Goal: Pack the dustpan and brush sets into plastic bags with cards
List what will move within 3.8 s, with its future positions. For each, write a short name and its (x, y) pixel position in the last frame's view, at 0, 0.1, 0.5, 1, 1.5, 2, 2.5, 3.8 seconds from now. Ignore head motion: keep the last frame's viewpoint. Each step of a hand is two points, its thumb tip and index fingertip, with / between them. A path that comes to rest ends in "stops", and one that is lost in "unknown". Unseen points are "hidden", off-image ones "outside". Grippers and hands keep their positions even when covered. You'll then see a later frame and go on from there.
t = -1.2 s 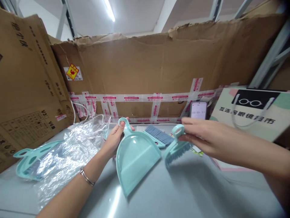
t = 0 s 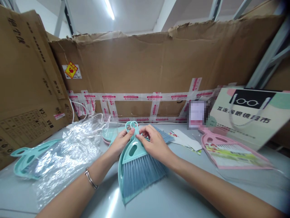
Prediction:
mint green dustpan: (136, 162) (136, 163) (137, 163) (138, 162) (146, 164) (145, 161) (138, 151) (135, 157)
mint brush with blue bristles: (140, 161) (139, 161) (140, 162) (142, 159) (144, 159) (144, 156) (140, 147) (145, 155)
left hand: (136, 128)/(138, 125) (136, 128)/(138, 125) (132, 126)/(139, 128) (138, 130)/(140, 131) (142, 141)/(141, 147) (141, 138)/(137, 146) (138, 131)/(140, 131) (139, 135)/(143, 137)
right hand: (138, 135)/(139, 136) (138, 135)/(139, 136) (138, 136)/(139, 136) (137, 135)/(142, 134) (139, 137)/(146, 144) (142, 136)/(148, 144) (149, 137)/(149, 137) (146, 147)/(149, 147)

